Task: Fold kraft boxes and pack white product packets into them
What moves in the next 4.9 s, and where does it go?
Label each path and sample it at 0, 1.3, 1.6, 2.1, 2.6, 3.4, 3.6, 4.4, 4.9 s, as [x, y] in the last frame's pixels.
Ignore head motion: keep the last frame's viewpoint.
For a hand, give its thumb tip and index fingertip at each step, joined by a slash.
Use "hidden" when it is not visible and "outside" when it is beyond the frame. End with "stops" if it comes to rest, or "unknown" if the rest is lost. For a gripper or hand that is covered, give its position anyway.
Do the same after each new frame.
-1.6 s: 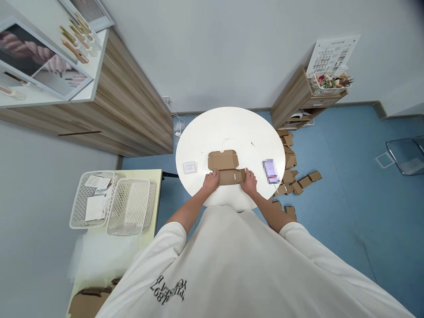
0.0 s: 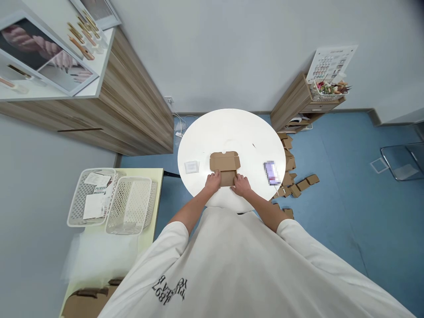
white wrapped product packet: [191, 166] [189, 166] [189, 167] [205, 163] [229, 177] stops
left hand: [219, 186]/[222, 172] [190, 167]/[184, 166] [193, 169]/[186, 167] [204, 165]/[200, 162] [223, 179]/[221, 175] [213, 168]/[214, 169] [213, 168]/[213, 169] [211, 159]/[216, 163] [209, 156]/[217, 162]
right hand: [231, 187]/[235, 180] [234, 184]/[231, 171] [234, 185]/[231, 171] [234, 184]/[231, 171] [236, 183]/[232, 172] [235, 185]/[231, 172] [233, 183]/[232, 172] [247, 160]/[240, 161] [248, 156]/[237, 158]

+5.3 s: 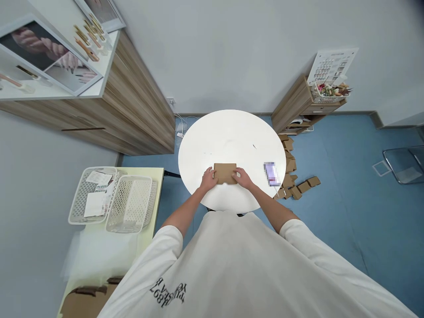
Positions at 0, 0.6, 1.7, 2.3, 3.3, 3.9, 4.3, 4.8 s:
kraft cardboard box: [225, 173] [225, 173] [225, 169] [225, 170] [226, 174] [226, 175] [229, 176] [243, 173]
left hand: [217, 179]/[217, 172] [217, 186]/[216, 172] [215, 171]/[217, 166] [217, 178]/[217, 166] [216, 179]/[216, 173] [218, 181]/[212, 172] [221, 182]/[217, 171] [236, 181]/[233, 169]
right hand: [233, 174]/[233, 172] [237, 184]/[235, 172] [238, 171]/[236, 165] [235, 177]/[235, 165] [237, 174]/[236, 173] [236, 180]/[237, 175] [235, 184]/[236, 181] [252, 183]/[254, 178]

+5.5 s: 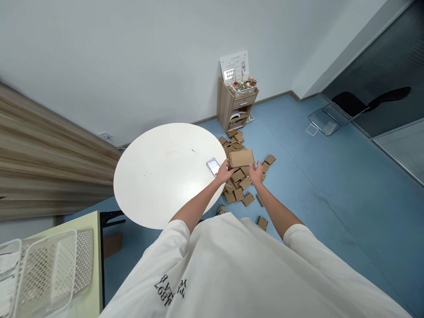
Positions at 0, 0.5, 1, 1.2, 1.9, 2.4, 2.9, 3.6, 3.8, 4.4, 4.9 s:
left hand: [234, 170]/[229, 159] [218, 169]/[212, 159] [199, 178]/[192, 170] [189, 183]/[183, 175] [124, 220]/[119, 211] [104, 234]/[100, 227] [95, 259]/[91, 253] [52, 303]/[49, 294] outside/[29, 315] outside outside
right hand: [251, 164]/[256, 160] [240, 164]/[240, 161] [220, 169]/[219, 166] [209, 173]/[208, 169] [145, 204]/[144, 200] [122, 214]/[121, 212] [110, 234]/[109, 234] [58, 278]/[59, 275] [38, 300]/[38, 298] [39, 316]/[44, 309] [40, 308]/[43, 303]

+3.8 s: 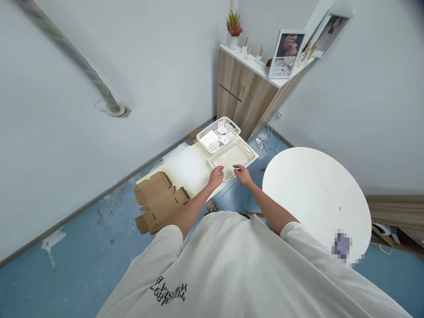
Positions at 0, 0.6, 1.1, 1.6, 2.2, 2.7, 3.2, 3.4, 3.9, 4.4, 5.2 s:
clear hinged plastic case: hidden [213, 165] [213, 165] [226, 161] [274, 183] [297, 206] [298, 208] stops
left hand: [221, 173]/[224, 167] [208, 170]/[211, 161] [209, 167]/[211, 160] [220, 163]/[224, 156] [268, 183]/[271, 180] [291, 206]/[294, 203] [294, 209]/[295, 205] [292, 209]/[293, 207] [297, 209]/[298, 203] [296, 214]/[297, 209] [299, 207]/[300, 203]
right hand: [235, 169]/[232, 167] [216, 168]/[216, 166] [219, 166]/[218, 164] [233, 162]/[231, 160] [285, 187]/[283, 184] [309, 213]/[306, 206] [307, 218]/[306, 211] [306, 218]/[305, 210] [302, 220]/[302, 212] [302, 218]/[301, 210] [311, 215]/[308, 211]

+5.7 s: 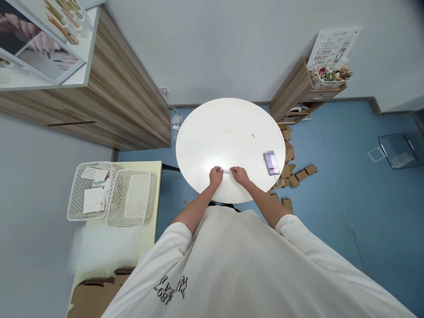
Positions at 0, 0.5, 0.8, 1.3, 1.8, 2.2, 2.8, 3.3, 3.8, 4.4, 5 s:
clear hinged plastic case: [226, 170] [225, 170] [225, 169] [226, 168] [225, 168] [225, 164] [225, 160] stops
left hand: [222, 171]/[222, 169] [222, 170]/[221, 168] [221, 170]/[221, 167] [222, 177]/[219, 169] [222, 180]/[220, 173] [226, 178]/[224, 172] [209, 177]/[209, 172] [174, 187]/[173, 183] [112, 201]/[111, 196] [91, 193]/[91, 186] [96, 189]/[92, 183]
right hand: [232, 170]/[229, 171] [231, 170]/[228, 171] [231, 173]/[228, 171] [234, 170]/[233, 163] [231, 177]/[229, 174] [230, 175]/[228, 170] [225, 172]/[221, 169] [185, 181]/[180, 179] [131, 191]/[127, 191] [104, 189]/[100, 190] [99, 186]/[95, 187]

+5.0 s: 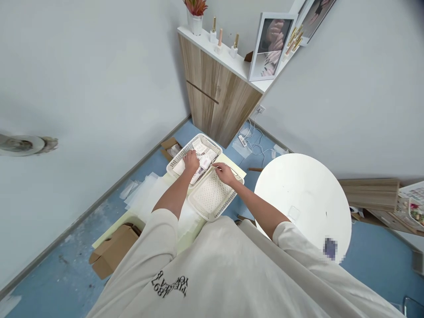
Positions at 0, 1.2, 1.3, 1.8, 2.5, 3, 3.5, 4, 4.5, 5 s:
white card of press-on nails: [200, 157] [207, 153] [214, 155] [270, 190] [300, 224] [299, 226] [299, 228] [299, 227] [295, 225] [294, 224]
left hand: [197, 159]/[197, 153] [202, 153]/[201, 149] [210, 155]/[209, 150] [266, 190]/[269, 185] [291, 221]/[292, 218] [292, 226]/[292, 220] [299, 224]/[300, 225] [294, 225]/[293, 225] [288, 227]/[289, 222] [288, 226]/[288, 220]
right hand: [217, 168]/[211, 166] [222, 169]/[217, 166] [227, 168]/[224, 163] [274, 192]/[271, 185] [305, 229]/[304, 224] [304, 232]/[302, 230] [303, 230]/[299, 227] [303, 233]/[300, 229] [298, 231]/[296, 227] [298, 231]/[295, 225]

